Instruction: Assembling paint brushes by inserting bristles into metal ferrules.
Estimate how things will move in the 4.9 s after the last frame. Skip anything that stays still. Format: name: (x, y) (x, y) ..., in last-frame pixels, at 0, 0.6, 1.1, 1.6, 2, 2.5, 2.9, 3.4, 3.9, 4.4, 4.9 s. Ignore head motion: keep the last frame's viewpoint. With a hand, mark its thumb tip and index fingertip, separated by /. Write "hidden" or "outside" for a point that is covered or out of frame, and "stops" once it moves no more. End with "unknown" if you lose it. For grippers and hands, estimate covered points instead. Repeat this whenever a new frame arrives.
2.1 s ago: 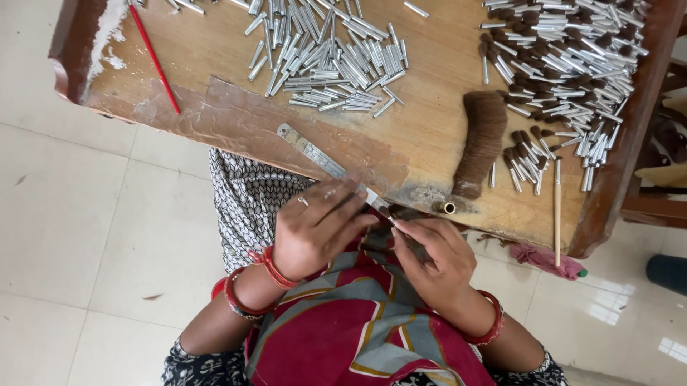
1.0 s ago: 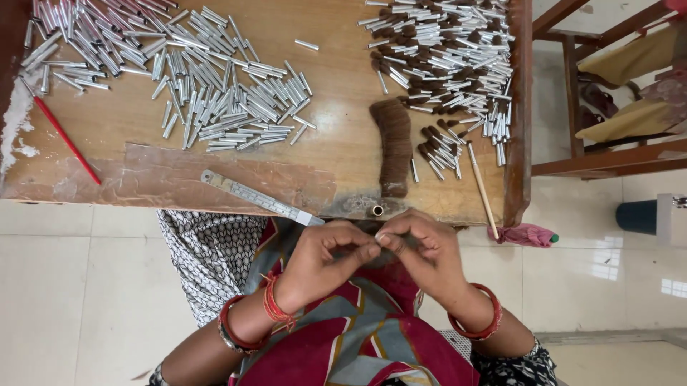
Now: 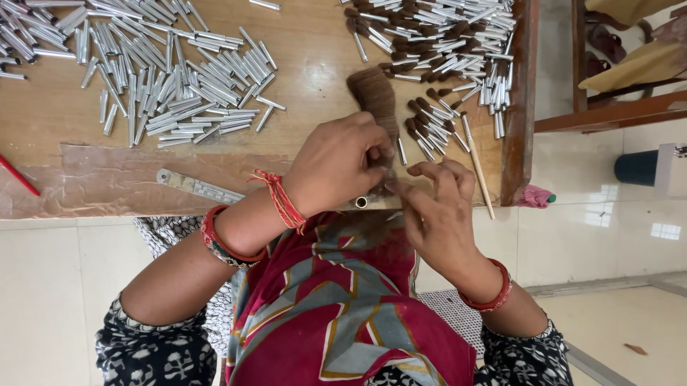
tuft of brown bristles: hidden hidden hidden (379, 194) (375, 208) (369, 229) (378, 244) (386, 221) (375, 206) (371, 208) (372, 212)
left hand: (382, 172)/(383, 156) (379, 174)/(379, 162) (376, 172)/(378, 162) (385, 169)/(377, 153) (329, 197)/(314, 186) (361, 243)/(362, 228) (365, 241)/(365, 244) (344, 227)/(339, 225) (358, 215)/(365, 194) (355, 216)/(358, 174) (354, 225)/(355, 165)
right hand: (413, 201)/(391, 186) (397, 198)/(391, 188) (398, 195)/(395, 187) (393, 204)/(390, 195) (394, 215)/(380, 198) (379, 236)/(375, 225) (371, 255)/(372, 229) (395, 224)/(394, 214) (384, 209)/(384, 198) (379, 227)/(383, 196) (371, 222)/(370, 198)

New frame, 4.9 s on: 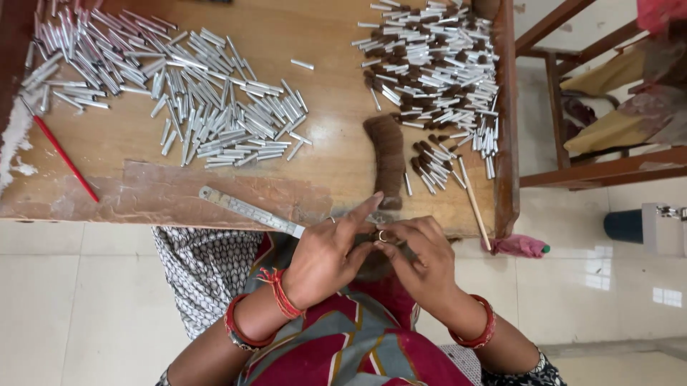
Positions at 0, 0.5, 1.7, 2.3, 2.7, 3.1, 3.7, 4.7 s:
small brass cup: (382, 235) (381, 223) (378, 222) stops
tuft of brown bristles: (383, 235) (381, 223) (380, 223) (382, 222) (376, 246) (376, 253) (384, 268) (377, 259)
left hand: (367, 245)/(373, 190) (380, 240)/(371, 216) (367, 236)/(367, 224) (372, 241)/(367, 224) (366, 243)/(383, 255) (369, 256)/(376, 261) (368, 266)/(366, 269) (318, 208)/(317, 203)
right hand: (381, 246)/(382, 223) (385, 238)/(384, 218) (379, 233)/(378, 213) (388, 225)/(386, 217) (390, 250)/(387, 242) (389, 255)/(383, 249) (388, 287)/(384, 266) (400, 266)/(392, 256)

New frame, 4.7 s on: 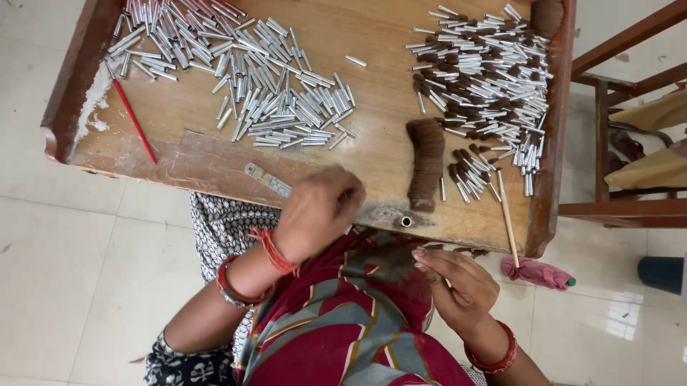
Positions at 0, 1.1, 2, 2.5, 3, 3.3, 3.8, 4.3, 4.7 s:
silver metal ferrule: (338, 140) (403, 256) (398, 246) (398, 250) (397, 250) (401, 254) (401, 247) (399, 243) (376, 214)
left hand: (355, 197)/(354, 193) (393, 247)/(393, 241) (387, 240)/(384, 236) (387, 246)/(385, 242) (391, 253)/(387, 240) (389, 248)/(388, 245) (386, 248)/(383, 240) (392, 252)/(394, 236) (372, 218)/(373, 210)
right hand: (427, 265)/(422, 254) (420, 263)/(421, 254) (407, 260)/(407, 243) (409, 263)/(406, 244) (416, 268)/(415, 247) (418, 267)/(418, 247) (397, 272)/(410, 245) (408, 253)/(416, 240) (499, 219)/(518, 205)

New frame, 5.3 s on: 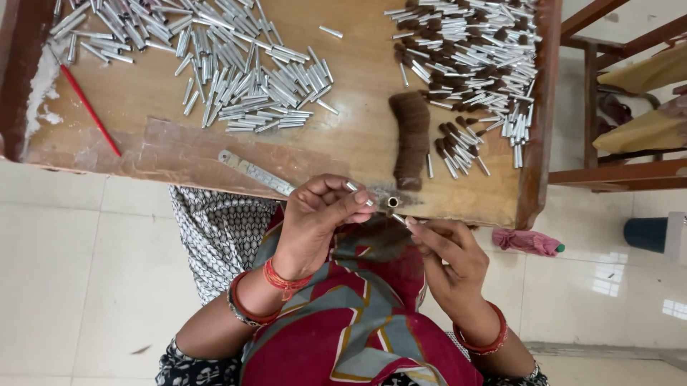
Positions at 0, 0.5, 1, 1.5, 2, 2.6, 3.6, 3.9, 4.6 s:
steel ruler: (266, 178) (266, 178) (266, 178) (266, 178) (266, 178) (266, 178) (265, 181) (261, 179) (276, 167)
wooden stick with metal tip: (421, 233) (407, 230) (500, 191) (504, 181) stops
silver metal ferrule: (360, 194) (367, 203) (352, 190) (400, 224) (397, 228) (396, 229) (347, 219) (342, 219) (457, 162)
tuft of brown bristles: hidden hidden (366, 182) (407, 222) hidden hidden (337, 215) (332, 214) hidden
left hand: (353, 196)/(354, 189) (363, 206)/(361, 197) (362, 201)/(364, 184) (397, 235)/(395, 221) (396, 238)/(395, 227) (388, 238)/(386, 220) (296, 220)/(305, 196) (297, 222)/(306, 197) (340, 200)/(335, 179)
right hand: (418, 238)/(414, 221) (403, 238)/(400, 219) (496, 196)/(502, 181) (410, 230)/(412, 215) (402, 229)/(406, 223) (402, 237)/(403, 226) (359, 229)/(350, 216) (354, 229)/(345, 215) (462, 175)/(461, 159)

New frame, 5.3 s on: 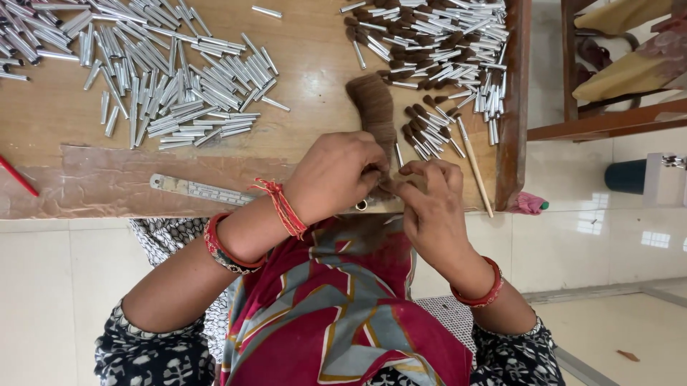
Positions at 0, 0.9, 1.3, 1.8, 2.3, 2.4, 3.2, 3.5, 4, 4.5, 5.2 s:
tuft of brown bristles: hidden hidden (374, 193) (371, 211) (367, 231) (377, 240) (372, 205) (372, 204) (372, 205) (364, 214) (363, 203)
left hand: (373, 178)/(378, 171) (378, 179)/(375, 164) (375, 171)/(366, 152) (328, 215)/(315, 201) (358, 236)/(357, 232) (359, 238)/(357, 237) (350, 212)/(350, 196) (354, 214)/(361, 192) (355, 220)/(359, 196) (354, 229)/(345, 175) (361, 222)/(350, 196)
right hand: (412, 199)/(389, 185) (393, 204)/(388, 194) (388, 205)/(382, 188) (382, 212)/(380, 205) (374, 233)/(370, 229) (367, 247)/(370, 224) (382, 211)/(382, 202) (381, 208)/(381, 197) (373, 219)/(378, 186) (368, 226)/(382, 188) (372, 213)/(366, 189)

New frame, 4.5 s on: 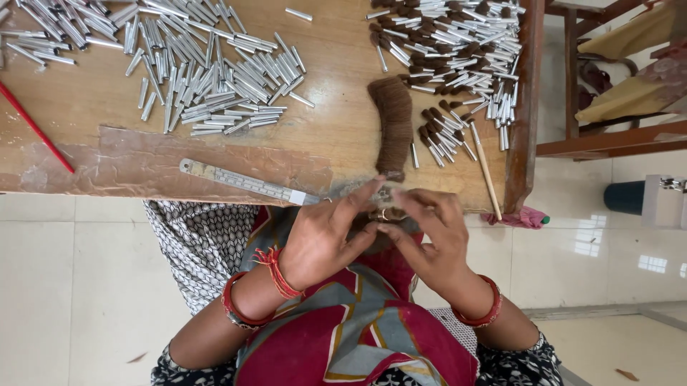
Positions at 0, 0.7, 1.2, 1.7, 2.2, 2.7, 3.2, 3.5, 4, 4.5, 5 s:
small brass cup: (384, 214) (383, 204) (383, 201) stops
tuft of brown bristles: (385, 213) (383, 204) (383, 201) (383, 198) (390, 199) (385, 231) (384, 228) (393, 248) (373, 243) (374, 239) (379, 230)
left hand: (374, 228)/(373, 174) (382, 221)/(374, 195) (378, 211)/(372, 197) (371, 211)/(371, 199) (375, 218)/(367, 195) (373, 232)/(382, 237) (363, 229)/(367, 230) (378, 243)/(375, 247) (370, 245)/(373, 246) (260, 150)/(257, 143) (326, 190)/(330, 171)
right hand: (387, 226)/(405, 190) (390, 216)/(386, 192) (391, 212)/(388, 190) (380, 210)/(381, 187) (398, 204)/(397, 198) (397, 233)/(393, 227) (426, 227)/(422, 221) (391, 256)/(390, 223) (382, 252)/(379, 238) (399, 237)/(391, 228) (402, 238)/(395, 227)

